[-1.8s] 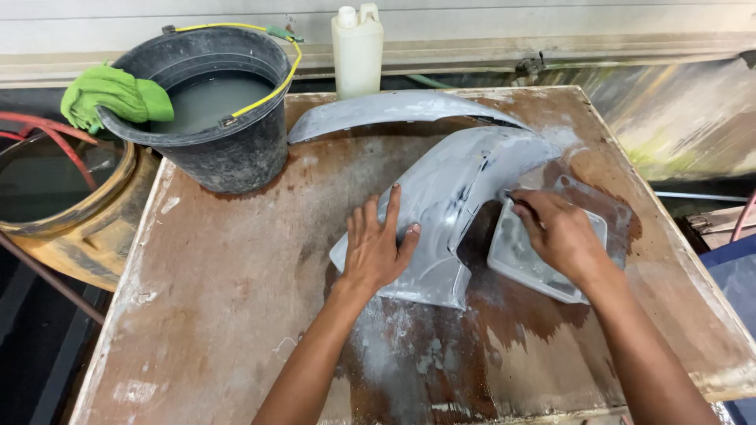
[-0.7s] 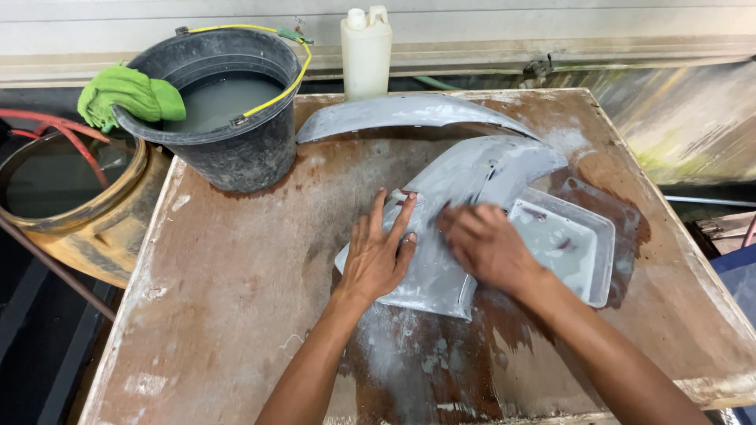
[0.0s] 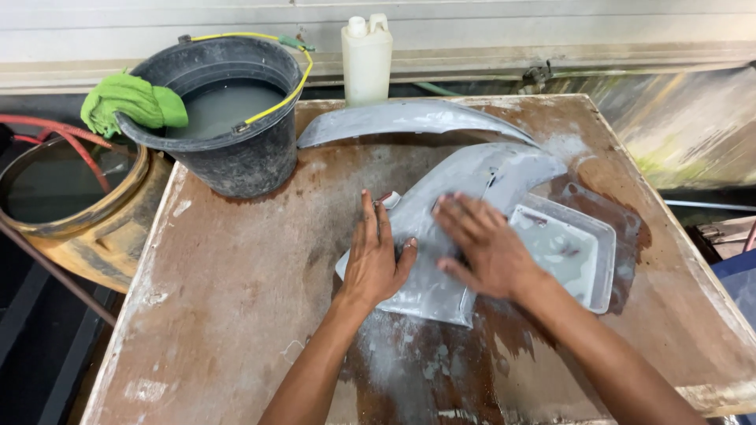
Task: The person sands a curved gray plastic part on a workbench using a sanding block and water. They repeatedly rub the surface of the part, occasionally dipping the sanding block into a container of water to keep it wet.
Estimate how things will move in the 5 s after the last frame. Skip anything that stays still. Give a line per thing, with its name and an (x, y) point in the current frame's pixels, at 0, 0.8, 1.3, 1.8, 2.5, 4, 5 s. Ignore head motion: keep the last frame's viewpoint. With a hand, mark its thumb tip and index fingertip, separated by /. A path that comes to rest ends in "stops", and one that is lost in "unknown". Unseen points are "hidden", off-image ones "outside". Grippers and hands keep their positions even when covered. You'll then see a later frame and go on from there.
small dark red sanding pad: (444, 202) (445, 188) (457, 181) (443, 217) (443, 203) (431, 287) (442, 256)
left hand: (411, 243)/(381, 204) (408, 248)/(410, 207) (405, 248)/(410, 206) (404, 246)/(411, 208) (404, 241)/(411, 207) (399, 242)/(403, 207) (404, 243)/(402, 206)
right hand: (434, 266)/(434, 212) (450, 233)/(438, 194) (462, 223)/(453, 185) (449, 259)/(438, 221) (445, 246)/(435, 207) (437, 351)/(422, 301) (440, 319)/(430, 270)

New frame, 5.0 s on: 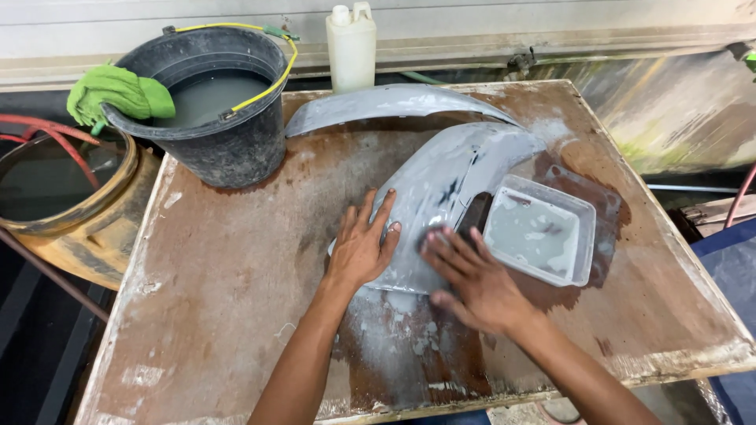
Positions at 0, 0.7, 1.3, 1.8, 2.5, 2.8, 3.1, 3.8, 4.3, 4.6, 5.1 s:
small dark red sanding pad: (431, 238) (441, 284) (412, 271) (406, 272) (443, 282) (399, 270) (441, 276) (400, 265) (408, 270) (425, 275) (423, 269)
right hand: (431, 298)/(420, 253) (450, 338)/(432, 297) (416, 325)/(402, 284) (410, 322)/(395, 287) (460, 310)/(433, 297) (416, 298)/(392, 283) (459, 304)/(433, 290) (407, 296)/(393, 277) (412, 303)/(399, 279) (429, 305)/(416, 282) (422, 304)/(411, 277)

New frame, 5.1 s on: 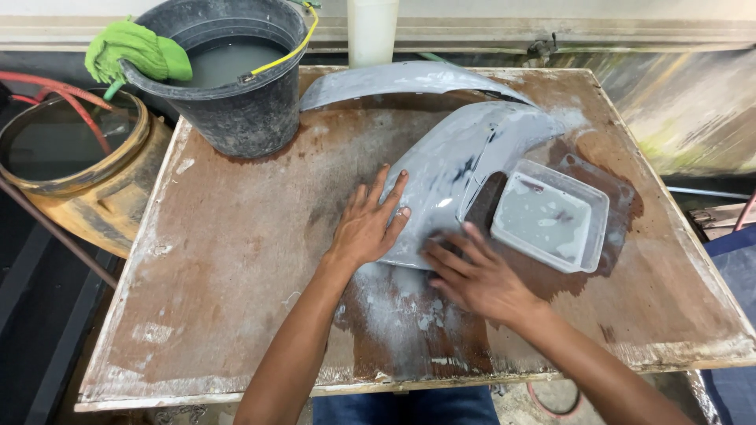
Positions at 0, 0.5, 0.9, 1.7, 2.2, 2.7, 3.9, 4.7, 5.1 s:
small dark red sanding pad: (432, 246) (419, 241) (435, 240) (448, 247) (449, 248) (445, 245) (439, 249) (418, 242) (415, 239)
right hand: (429, 279)/(419, 253) (417, 272)/(410, 244) (437, 274)/(428, 247) (454, 287)/(441, 255) (451, 284)/(441, 251) (444, 282)/(438, 250) (439, 287)/(432, 256) (424, 278)/(417, 249) (416, 276)/(412, 245)

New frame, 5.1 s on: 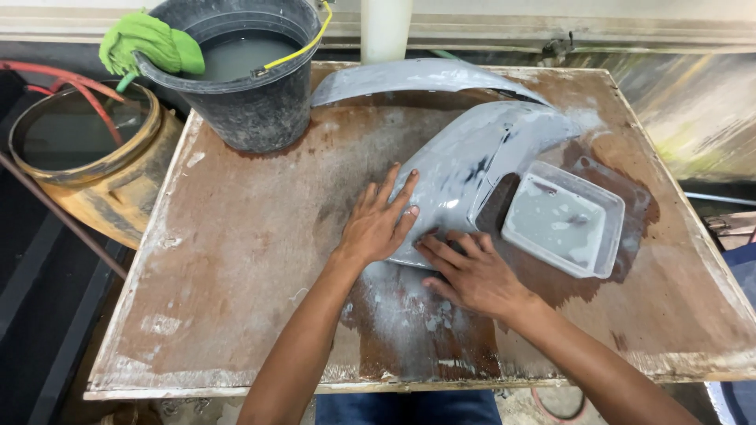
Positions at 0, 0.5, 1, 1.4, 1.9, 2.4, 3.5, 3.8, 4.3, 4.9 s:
small dark red sanding pad: (423, 241) (426, 241) (434, 245) (420, 241) (419, 243) (421, 245) (434, 248) (429, 237) (425, 237) (435, 259)
right hand: (423, 278)/(420, 246) (428, 280)/(424, 250) (433, 283)/(431, 251) (419, 274)/(416, 246) (423, 282)/(416, 253) (424, 282)/(419, 253) (428, 294)/(433, 254) (415, 280)/(426, 240) (405, 277)/(420, 239) (413, 301)/(433, 260)

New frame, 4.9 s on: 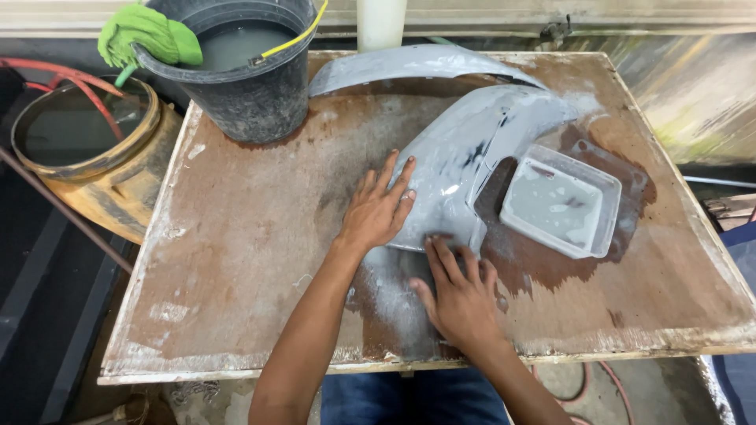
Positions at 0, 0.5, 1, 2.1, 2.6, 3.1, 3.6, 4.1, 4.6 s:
small dark red sanding pad: (433, 240) (438, 245) (435, 235) (428, 221) (436, 237) (442, 239) (443, 245) (444, 240) (438, 235)
right hand: (413, 281)/(431, 240) (414, 282)/(433, 247) (412, 274)/(429, 237) (411, 261)/(424, 225) (419, 277)/(432, 240) (424, 279)/(437, 242) (424, 290)/(441, 247) (422, 285)/(440, 240) (416, 278)/(432, 239)

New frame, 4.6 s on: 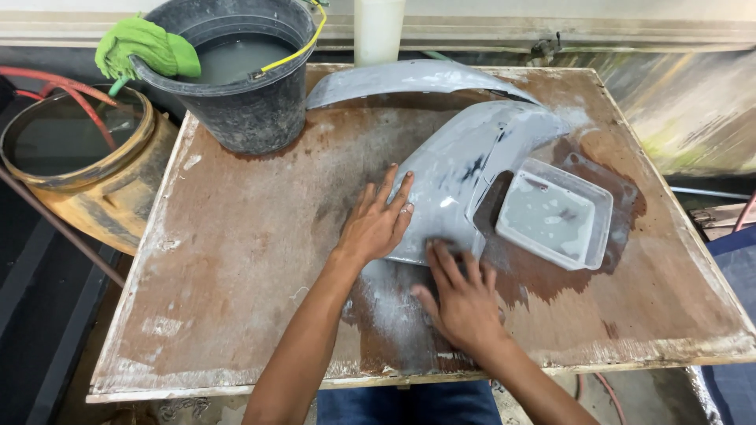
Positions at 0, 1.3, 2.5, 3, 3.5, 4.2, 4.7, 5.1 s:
small dark red sanding pad: (435, 244) (517, 195) (441, 219) (441, 207) (443, 200) (459, 180) (484, 167) (539, 220)
left hand: (408, 209)/(411, 175) (421, 211)/(410, 168) (409, 201)/(408, 167) (407, 200)/(407, 168) (406, 200)/(407, 169) (406, 202)/(407, 170) (401, 201)/(400, 168) (421, 174)/(401, 148)
right hand: (413, 287)/(429, 248) (517, 200)/(514, 193) (416, 262)/(428, 219) (427, 237)/(430, 207) (426, 235)/(431, 197) (438, 219)/(446, 180) (494, 185)/(488, 171) (538, 229)/(537, 221)

